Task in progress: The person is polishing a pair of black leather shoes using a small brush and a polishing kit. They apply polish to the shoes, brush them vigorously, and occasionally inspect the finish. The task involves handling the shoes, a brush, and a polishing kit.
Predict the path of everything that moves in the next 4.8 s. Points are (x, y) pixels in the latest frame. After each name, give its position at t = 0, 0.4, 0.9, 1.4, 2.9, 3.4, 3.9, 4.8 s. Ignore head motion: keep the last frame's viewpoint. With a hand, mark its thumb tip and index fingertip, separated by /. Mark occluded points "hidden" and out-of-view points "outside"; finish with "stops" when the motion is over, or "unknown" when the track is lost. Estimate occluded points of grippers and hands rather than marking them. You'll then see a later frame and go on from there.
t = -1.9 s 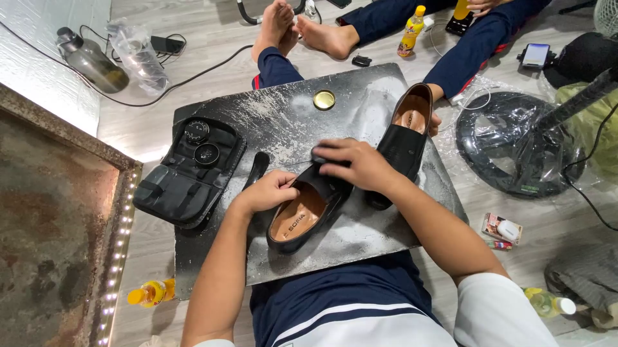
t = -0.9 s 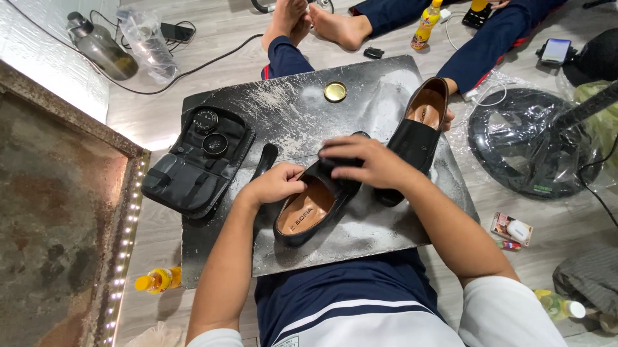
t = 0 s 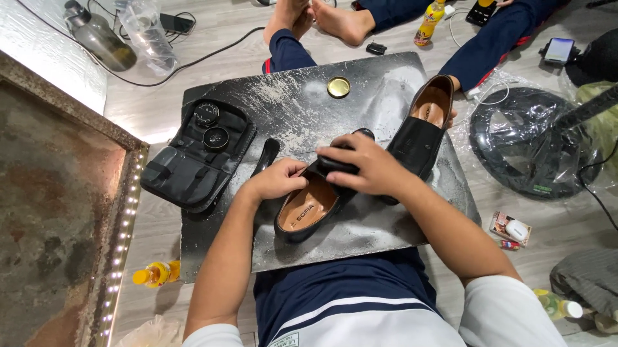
black oval shoe brush: (338, 165) (338, 156) (336, 170) (339, 148) (344, 143) (341, 149) (342, 158) (347, 139)
right hand: (328, 181)/(317, 152) (330, 173)/(316, 150) (331, 184)/(315, 158) (333, 167)/(323, 144) (342, 160)/(327, 139) (339, 167)/(325, 148) (335, 172)/(318, 151) (344, 155)/(332, 137)

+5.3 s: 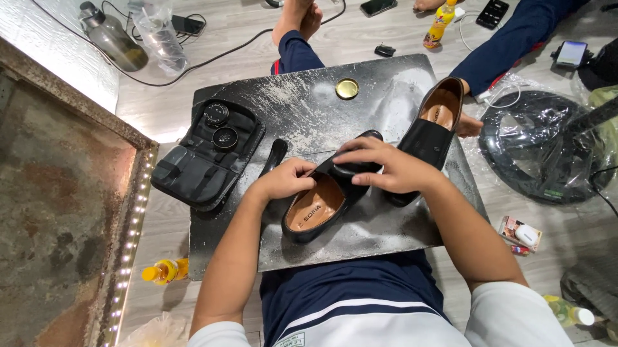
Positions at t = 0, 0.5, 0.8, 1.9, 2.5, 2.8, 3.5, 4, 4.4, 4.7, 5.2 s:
black oval shoe brush: (355, 165) (354, 146) (354, 153) (350, 146) (339, 167) (348, 167) (350, 159) (355, 184) (357, 148) (336, 167) (345, 148)
right hand: (351, 181)/(334, 161) (355, 164)/(340, 144) (346, 165)/(334, 146) (343, 158)/(336, 135) (341, 180)/(322, 157) (345, 180)/(332, 152) (345, 179)/(334, 146) (360, 203)/(339, 169) (352, 159)/(349, 137) (351, 167)/(348, 161) (342, 164)/(328, 139)

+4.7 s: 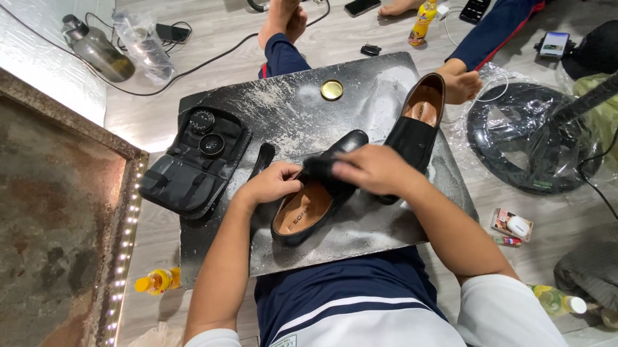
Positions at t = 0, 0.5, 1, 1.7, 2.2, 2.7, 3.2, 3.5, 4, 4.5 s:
black oval shoe brush: (323, 169) (331, 149) (328, 164) (332, 166) (335, 162) (341, 169) (343, 153) (344, 153) (343, 139) (334, 163)
right hand: (337, 168)/(336, 161) (328, 165)/(314, 141) (327, 184)/(310, 157) (328, 181)/(314, 154) (334, 173)/(319, 152) (338, 184)/(321, 160) (339, 166)/(330, 139) (340, 164)/(331, 140) (342, 156)/(330, 129) (346, 176)/(313, 151)

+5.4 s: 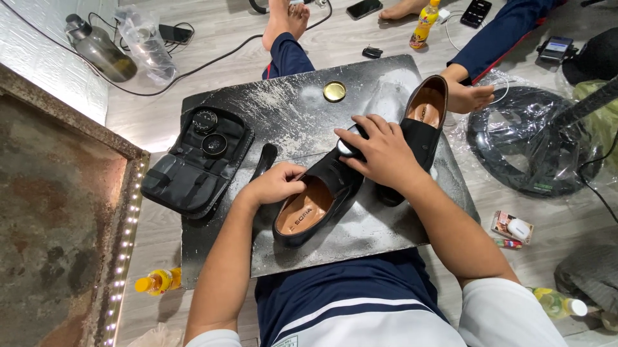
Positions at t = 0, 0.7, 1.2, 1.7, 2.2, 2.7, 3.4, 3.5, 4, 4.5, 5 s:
black oval shoe brush: (351, 144) (345, 158) (344, 149) (340, 152) (340, 152) (340, 153) (338, 153) (337, 153) (344, 154) (332, 158) (323, 157)
left hand: (303, 192)/(291, 190) (304, 192)/(291, 189) (304, 191)/(293, 190) (305, 191)/(292, 189) (307, 192)/(293, 189) (307, 191)/(293, 188) (293, 147)/(284, 164) (282, 143)/(274, 151) (312, 167)/(312, 148) (315, 176)/(318, 139) (304, 167)/(305, 141)
right hand: (343, 160)/(338, 131) (334, 179)/(328, 139) (356, 163)/(338, 138) (339, 165)/(325, 142) (340, 165)/(323, 145) (349, 164)/(328, 144) (345, 164)/(329, 150) (342, 166)/(328, 153) (342, 161)/(331, 138) (331, 172)/(333, 157) (336, 171)/(322, 146)

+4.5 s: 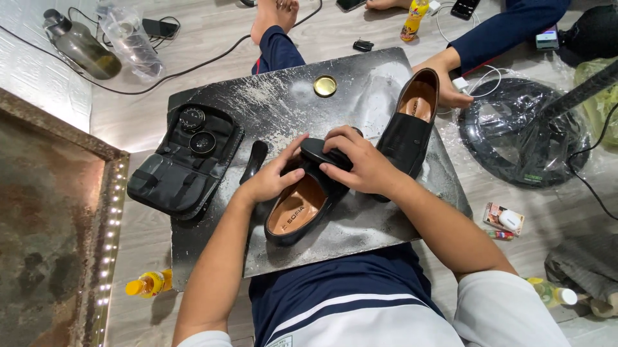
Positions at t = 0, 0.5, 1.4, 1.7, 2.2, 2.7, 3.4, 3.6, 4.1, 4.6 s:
black oval shoe brush: (323, 153) (315, 153) (320, 155) (342, 137) (334, 157) (340, 143) stops
slim black handled applicator: (255, 158) (255, 158) (255, 158) (255, 158) (255, 158) (256, 157) (257, 155) (259, 152) (262, 170) hidden
left hand: (307, 172)/(310, 135) (296, 163)/(296, 138) (312, 171)/(305, 140) (313, 179)/(303, 132) (313, 178)/(299, 132) (274, 139)/(269, 140) (263, 162)/(257, 140) (255, 153)/(263, 135) (281, 177)/(280, 167) (302, 183)/(311, 188)
right hand: (323, 168)/(325, 152) (328, 167)/(313, 142) (329, 156)/(323, 135) (342, 149)/(331, 125) (342, 175)/(320, 153) (346, 160)/(331, 135) stops

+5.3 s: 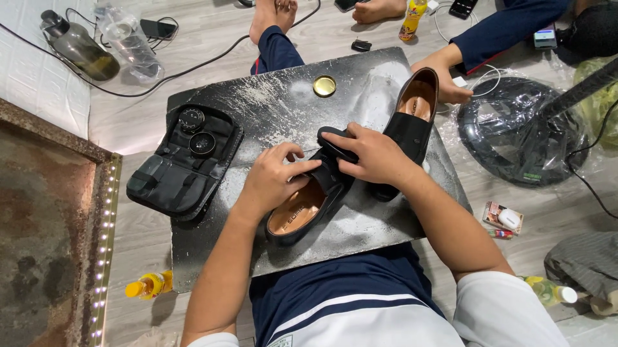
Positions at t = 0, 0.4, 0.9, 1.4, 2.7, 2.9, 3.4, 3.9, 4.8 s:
black oval shoe brush: (337, 143) (336, 142) (336, 142) (323, 157) (342, 144) (337, 173) (338, 170) (339, 152) (339, 161)
left hand: (308, 177)/(317, 164) (309, 174)/(318, 165) (305, 179)/(316, 162) (305, 181)/(306, 142) (305, 178)/(301, 131) (303, 180)/(303, 136) (303, 181)/(307, 145) (303, 180)/(308, 150) (304, 181)/(311, 151)
right hand: (341, 162)/(327, 134) (340, 162)/(327, 134) (339, 161)/(327, 134) (330, 176)/(321, 173) (340, 161)/(339, 144) (341, 194)/(332, 170) (335, 190)/(320, 159) (333, 168)/(324, 133) (334, 179)/(320, 147)

